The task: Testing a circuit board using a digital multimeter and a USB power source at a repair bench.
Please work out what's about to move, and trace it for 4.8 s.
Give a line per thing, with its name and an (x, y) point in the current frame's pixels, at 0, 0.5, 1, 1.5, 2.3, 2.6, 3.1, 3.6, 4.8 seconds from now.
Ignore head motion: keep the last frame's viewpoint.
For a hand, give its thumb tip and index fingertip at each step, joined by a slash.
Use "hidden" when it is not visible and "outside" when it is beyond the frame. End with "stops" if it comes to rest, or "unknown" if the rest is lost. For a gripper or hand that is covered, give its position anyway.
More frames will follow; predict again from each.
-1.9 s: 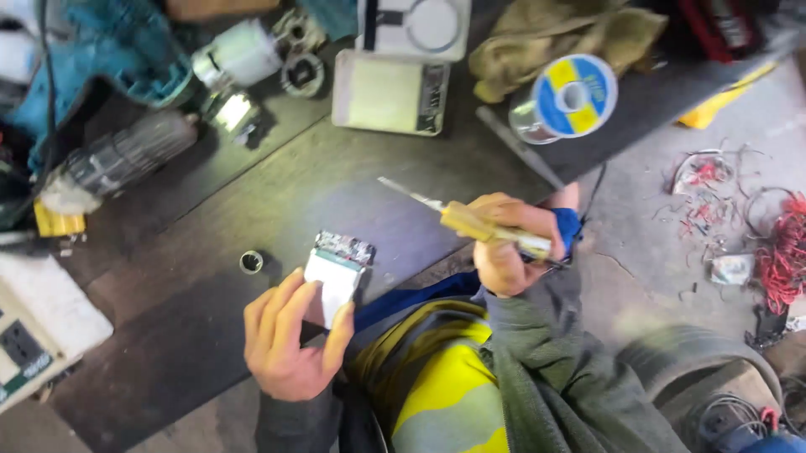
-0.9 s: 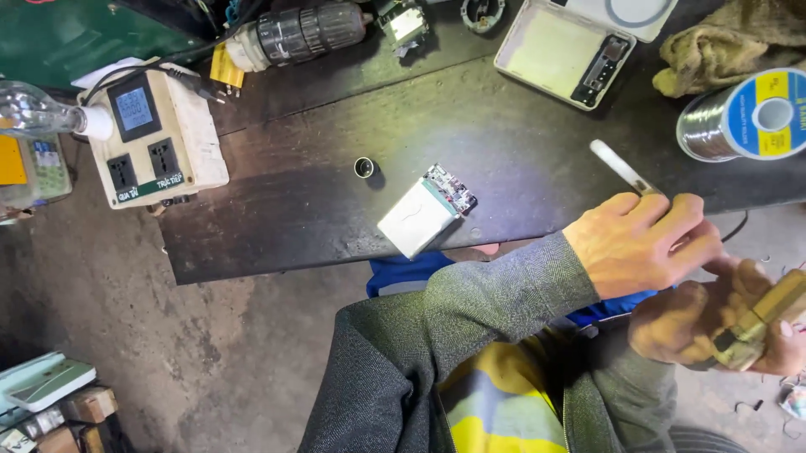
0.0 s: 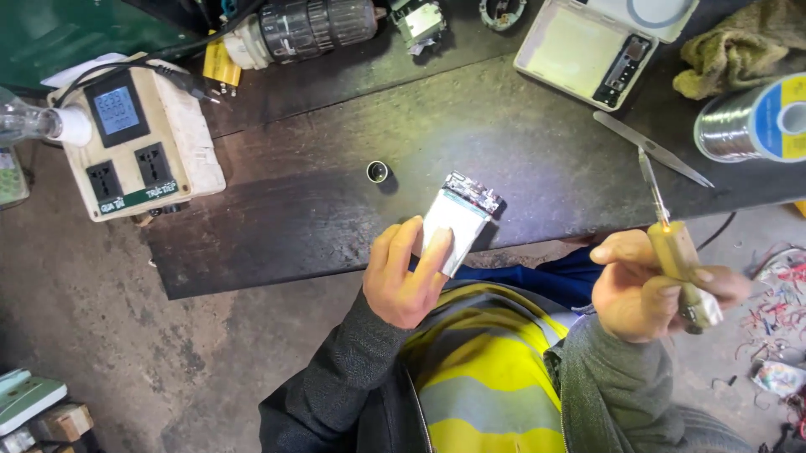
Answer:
soldering iron with yellowish handle: (671, 243) (687, 251) (670, 242) (646, 244) (697, 215) (694, 190) (696, 183) (705, 194) (580, 232)
battery pack with circuit board and coil: (456, 221) (453, 212) (450, 206) (451, 204) (456, 202) (455, 201) (456, 200) (457, 199) (450, 203)
metal tweezers: (652, 148) (652, 148) (652, 148) (652, 148) (652, 148) (652, 148) (651, 150) (647, 161) (427, 288)
left hand: (435, 249)/(441, 234) (433, 230)/(434, 217) (428, 222)/(408, 198) (430, 228)/(420, 218) (480, 223)/(479, 215) (480, 223)/(481, 218) (480, 221)/(485, 216) (482, 223)/(484, 219) (461, 276)/(459, 258)
right hand: (672, 281)/(691, 273) (688, 293)/(704, 285) (677, 282)/(693, 275) (665, 291)/(675, 268) (658, 226)/(694, 249) (669, 195)/(680, 225) (671, 191)/(679, 215) (660, 201)/(689, 227) (528, 261)/(576, 266)

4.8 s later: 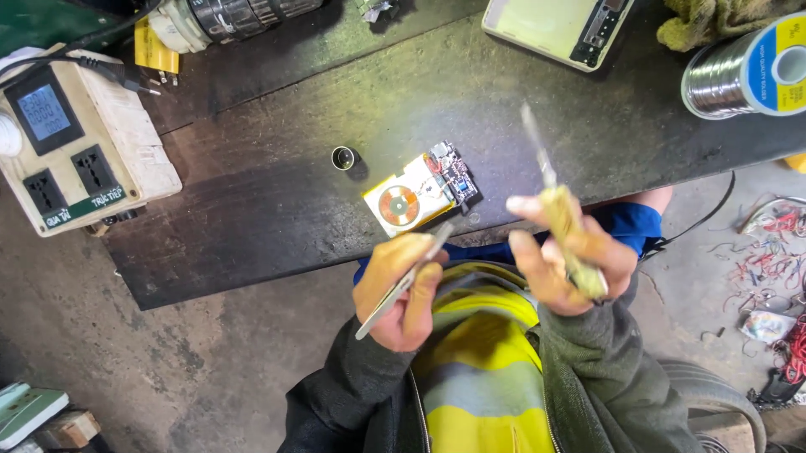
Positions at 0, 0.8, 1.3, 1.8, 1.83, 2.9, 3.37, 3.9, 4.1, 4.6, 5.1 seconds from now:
soldering iron with yellowish handle: (560, 210) (475, 172) (478, 157) stops
metal tweezers: (403, 283) (380, 275) (409, 286) (434, 285) (434, 284) (415, 275) (406, 265) (413, 263) (407, 270) (410, 269) (417, 271)
left hand: (436, 269)/(433, 249) (418, 263)/(418, 243) (441, 268)/(440, 248) (446, 264)/(446, 243) (450, 265)/(446, 243) (445, 265)/(443, 244) (434, 260)/(432, 242) (431, 260)/(437, 244) (420, 256)/(429, 246) (429, 257)/(436, 247) (435, 259)/(439, 244)
right hand: (508, 245)/(558, 248) (458, 234)/(477, 196) (458, 229)/(474, 180) (464, 226)/(480, 180) (465, 226)/(480, 180) stops

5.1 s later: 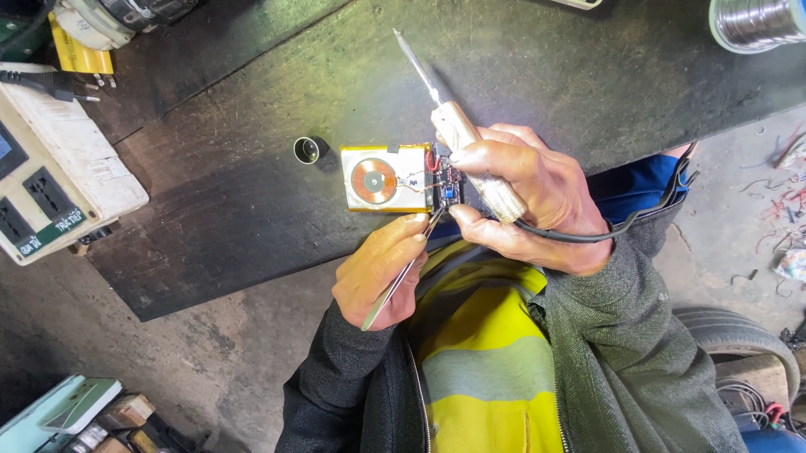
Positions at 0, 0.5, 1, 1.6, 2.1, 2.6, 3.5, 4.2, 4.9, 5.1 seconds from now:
soldering iron with yellowish handle: (456, 128) (454, 128) (451, 127) (477, 139) (573, 231) (553, 237) (544, 235) (544, 236) (548, 230) (548, 230)
right hand: (456, 210)/(465, 158) (455, 212)/(463, 157) (455, 212)/(455, 157) (465, 232)/(495, 176) (618, 261)/(603, 235) (581, 252)/(569, 239) (565, 250)/(557, 236) (555, 250)/(563, 231) (546, 244)/(564, 218) (549, 243)/(565, 214)

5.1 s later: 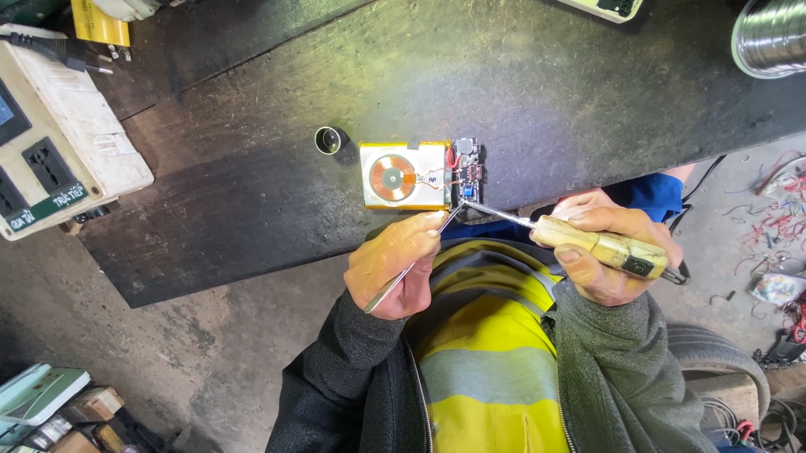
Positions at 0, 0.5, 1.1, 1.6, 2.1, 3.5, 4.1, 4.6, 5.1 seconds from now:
left hand: (430, 248)/(439, 239) (429, 249)/(438, 239) (430, 250)/(437, 240) (428, 250)/(438, 242) (427, 251)/(438, 243) (429, 256)/(441, 246) (424, 271)/(438, 251) (423, 268)/(437, 258) (424, 279)/(437, 262)
right hand: (561, 248)/(578, 221) (558, 252)/(577, 226) (558, 254)/(575, 230) (558, 253)/(577, 230) (558, 254)/(577, 229) (561, 255)/(575, 231) (576, 258)/(587, 236) (566, 262)/(584, 240) (557, 265)/(568, 244)

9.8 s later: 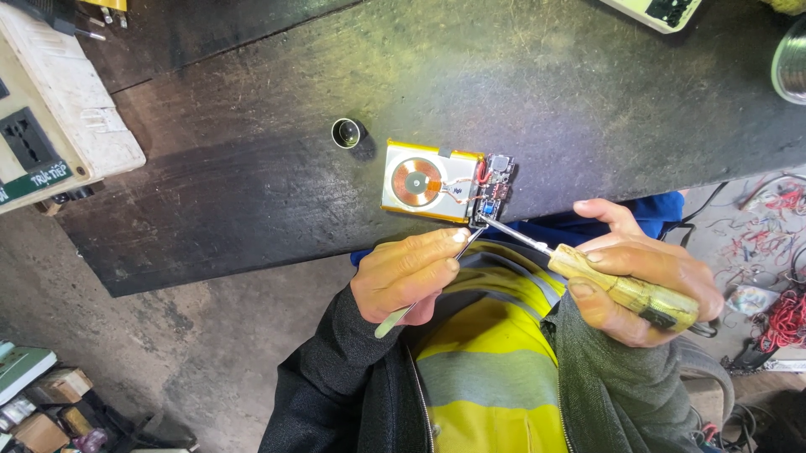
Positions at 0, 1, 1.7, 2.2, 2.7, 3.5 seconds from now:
soldering iron with yellowish handle: (579, 267) (591, 272) (593, 271) (591, 272) (627, 269) (678, 241)
right hand: (577, 286)/(599, 259) (592, 287)/(609, 265) (594, 287)/(612, 263) (589, 289)/(608, 264) (643, 281)/(659, 269) (702, 277)/(711, 249)

